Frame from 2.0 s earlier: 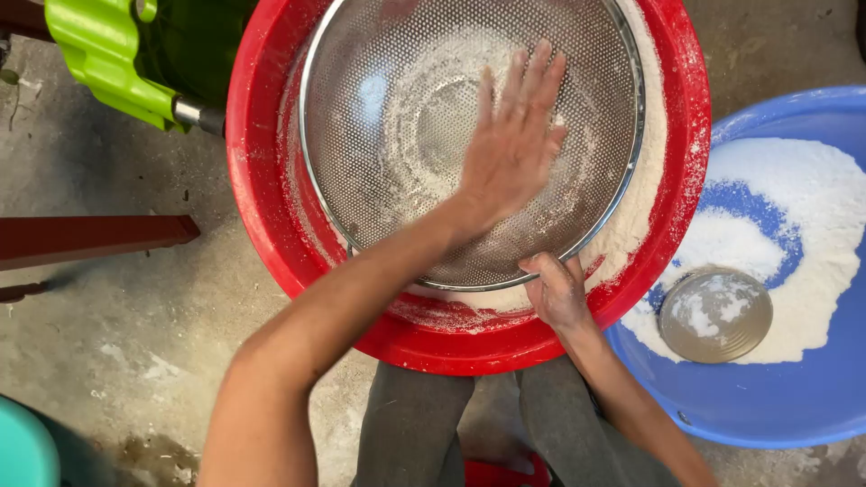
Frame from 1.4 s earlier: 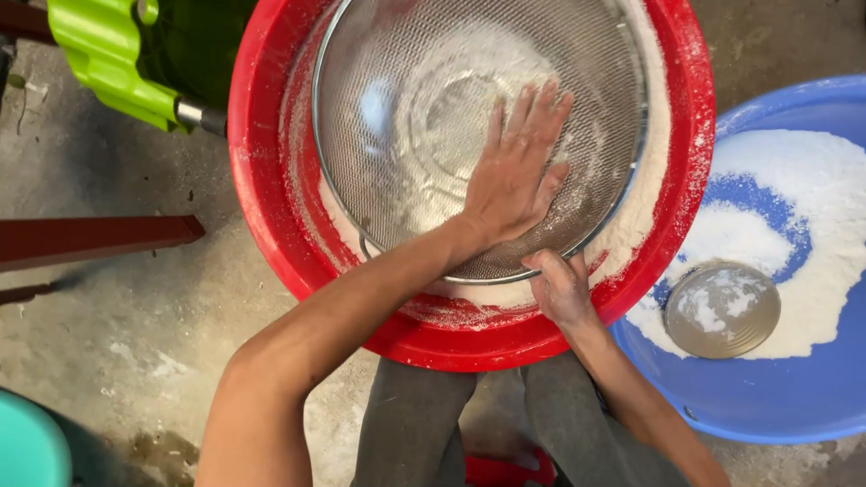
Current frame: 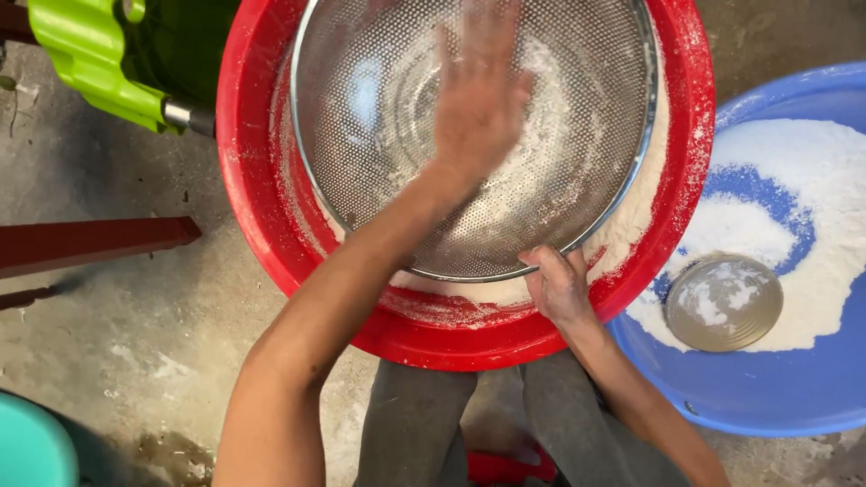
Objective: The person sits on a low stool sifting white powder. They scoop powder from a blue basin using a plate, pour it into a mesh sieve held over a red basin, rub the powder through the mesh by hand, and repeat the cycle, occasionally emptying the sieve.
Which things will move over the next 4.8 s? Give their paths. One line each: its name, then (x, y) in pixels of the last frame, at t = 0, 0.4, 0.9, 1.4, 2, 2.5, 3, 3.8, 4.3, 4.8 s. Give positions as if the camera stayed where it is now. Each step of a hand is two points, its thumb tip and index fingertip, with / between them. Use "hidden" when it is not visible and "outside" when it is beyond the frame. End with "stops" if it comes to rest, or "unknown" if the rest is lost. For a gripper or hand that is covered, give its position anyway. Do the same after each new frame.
metal mesh sieve: (474, 101) (472, 113) (470, 100) (492, 82) (503, 84) (497, 84) (494, 92) (495, 96) (480, 95) (480, 97)
left hand: (528, 71)/(503, 2) (569, 178)/(573, 108) (521, 142)/(514, 73) (494, 101)/(490, 34) (517, 75)/(511, 11) (598, 137)/(610, 69) (585, 101)/(559, 30) (604, 105)/(599, 46) (575, 128)/(551, 61) (522, 101)/(524, 36)
right hand: (533, 255)/(531, 235) (530, 255)/(525, 224) (527, 254)/(522, 229) (535, 251)/(523, 252) (538, 253)/(534, 249) (532, 252)/(533, 243) (531, 253)/(530, 257) (534, 256)/(535, 239) (523, 256)/(521, 255) (525, 256)/(519, 253)

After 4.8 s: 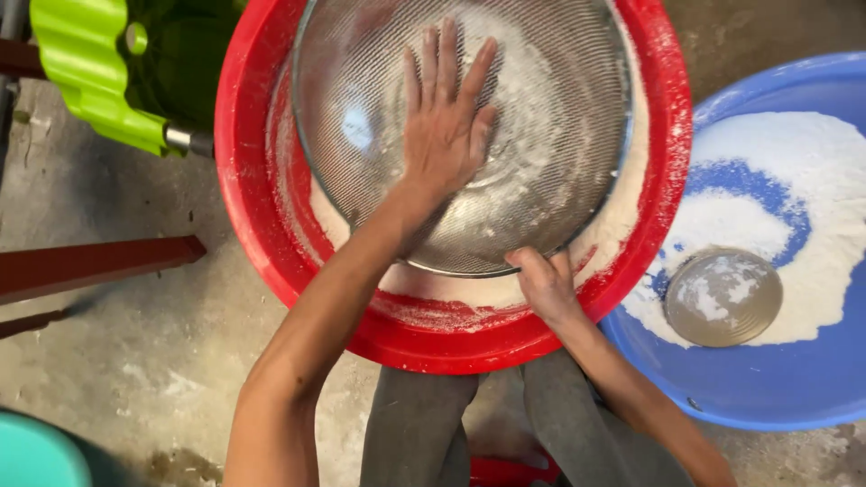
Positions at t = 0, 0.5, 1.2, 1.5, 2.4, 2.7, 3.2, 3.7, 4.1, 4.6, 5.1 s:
metal mesh sieve: (463, 106) (453, 114) (553, 18) (538, 38) (550, 115) (556, 70) (510, 30) (493, 45) (461, 19) (458, 16) outside
beige plate: (723, 298) (723, 298) (723, 298) (723, 298) (670, 265) (753, 247) (769, 274) (671, 232) (850, 221) (698, 180) (816, 311)
left hand: (499, 105)/(494, 44) (475, 66)/(458, 7) (402, 52)/outside (419, 127)/(418, 85) (436, 175)/(412, 109) (428, 174)/(407, 103) (407, 155)/(384, 99) (394, 159)/(361, 90) (379, 173)/(357, 118) (377, 181)/(343, 128) (310, 149)/(283, 94)
right hand: (517, 256)/(510, 253) (512, 248)/(508, 238) (606, 155)/(598, 123) (630, 165)/(624, 134) (711, 241)/(734, 244) (821, 250)/(826, 241) (817, 257)/(816, 239) (720, 231)/(719, 222) outside (750, 171)/(756, 152) outside

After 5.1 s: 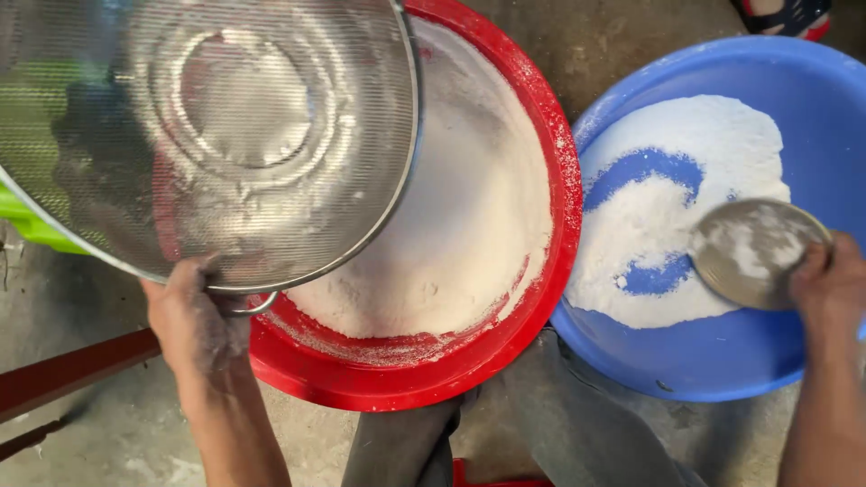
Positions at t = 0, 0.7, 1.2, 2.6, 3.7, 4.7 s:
metal mesh sieve: (210, 95) (226, 113) (189, 126) (247, 192) (130, 224) (211, 203)
beige plate: (760, 253) (606, 239) (627, 187) (588, 221) (647, 205) (652, 226)
left hand: (206, 257)/(175, 217) (204, 288)/(175, 257) (176, 337)/(171, 311) (239, 333)/(201, 301) (158, 358)/(25, 323) (162, 296)/(91, 204)
right hand: (819, 260)/(817, 253) (628, 226)/(631, 226) (656, 200)/(652, 192) (613, 214)/(606, 203) (682, 211)/(698, 209) (689, 243)/(715, 231)

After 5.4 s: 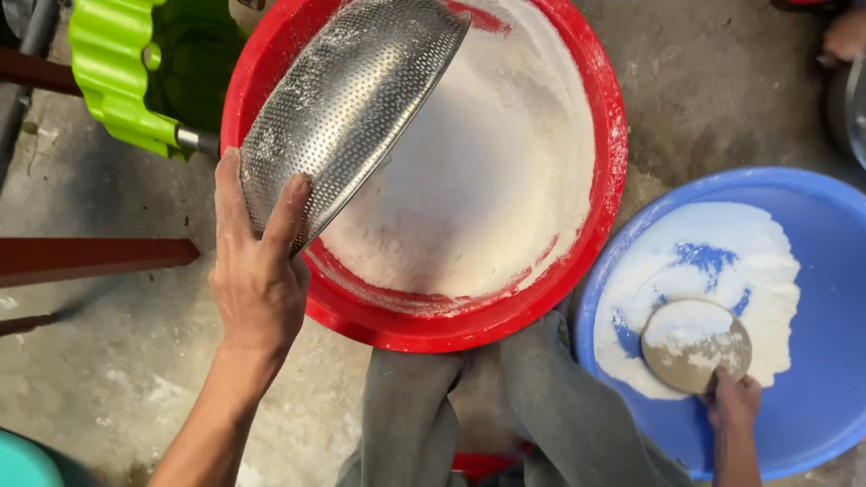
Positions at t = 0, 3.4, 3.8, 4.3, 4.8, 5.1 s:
metal mesh sieve: (349, 115) (286, 120) stops
beige plate: (695, 346) (397, 160) (531, 102) (277, 158) (358, 205) (383, 202)
stainless steel bowl: (857, 111) (633, 168) (577, 149) (622, 147) (666, 146) (678, 147)
blue plastic basin: (744, 325) (713, 375) stops
left hand: (289, 218)/(303, 173) (332, 149)/(341, 125) (492, 133)/(509, 82) (258, 190)/(229, 157) (340, 198)/(336, 180) (379, 190)/(383, 172)
right hand: (719, 363)/(726, 362) (769, 168)/(807, 125) (708, 191)/(739, 115) (748, 218)/(742, 208) (793, 272)/(800, 245) (814, 242)/(803, 244)

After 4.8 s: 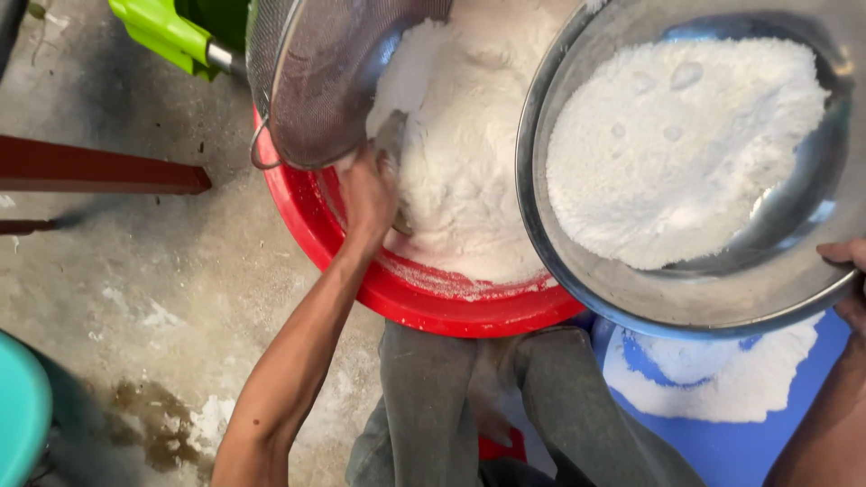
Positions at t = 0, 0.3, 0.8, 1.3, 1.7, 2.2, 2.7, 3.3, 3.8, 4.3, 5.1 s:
beige plate: (392, 162) (415, 163) (424, 169) (404, 175) (555, 80) (699, 19) (395, 117) (427, 133) (422, 172) (378, 210) (725, 86)
stainless steel bowl: (717, 142) (727, 145) (728, 140) (713, 141) (658, 130) (656, 125) (686, 119) (694, 115) (689, 116) (672, 117) (646, 133)
left hand: (375, 152)/(373, 132) (413, 150)/(418, 132) (417, 163)/(421, 137) (343, 158)/(356, 148) (520, 67)/(533, 21) (566, 67)/(651, 5) (371, 137)/(372, 106) (439, 120)/(439, 106) (428, 154)/(431, 137) (329, 206)/(329, 186) (653, 113)/(686, 51)
right hand: (813, 286)/(827, 260) (840, 259)/(828, 260) (833, 283)/(837, 265) (811, 265)/(807, 257) (760, 232)/(783, 181) (764, 229)/(782, 184) (779, 230)/(797, 184) (788, 237)/(796, 196) (780, 236)/(790, 192) (767, 233)/(777, 194) (763, 232)/(783, 181)

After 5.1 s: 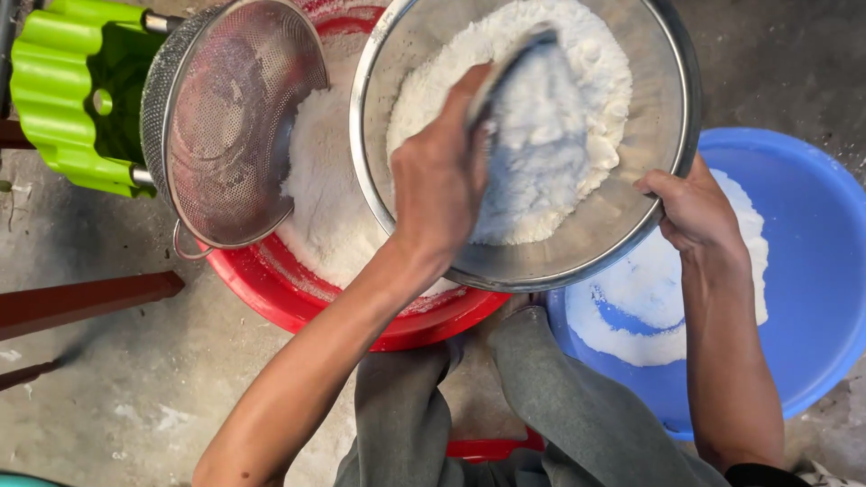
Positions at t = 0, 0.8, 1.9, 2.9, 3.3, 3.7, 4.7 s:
beige plate: (511, 81) (261, 214) (329, 243) (335, 75) (403, 71) (335, 182) (346, 200)
stainless steel bowl: (525, 124) (539, 114) (550, 107) (545, 115) (663, 62) (861, 36) hidden
left hand: (469, 115)/(472, 63) (236, 233)/(217, 205) (281, 231)/(287, 226) (270, 96)/(281, 89) (334, 78)/(347, 71) (289, 179)/(295, 168) (302, 203)/(312, 198)
right hand: (642, 182)/(648, 134) (653, 180)/(651, 152) (652, 182)/(651, 149) (637, 206)/(633, 171) (710, 181)/(704, 148) (841, 133)/(852, 96) unknown

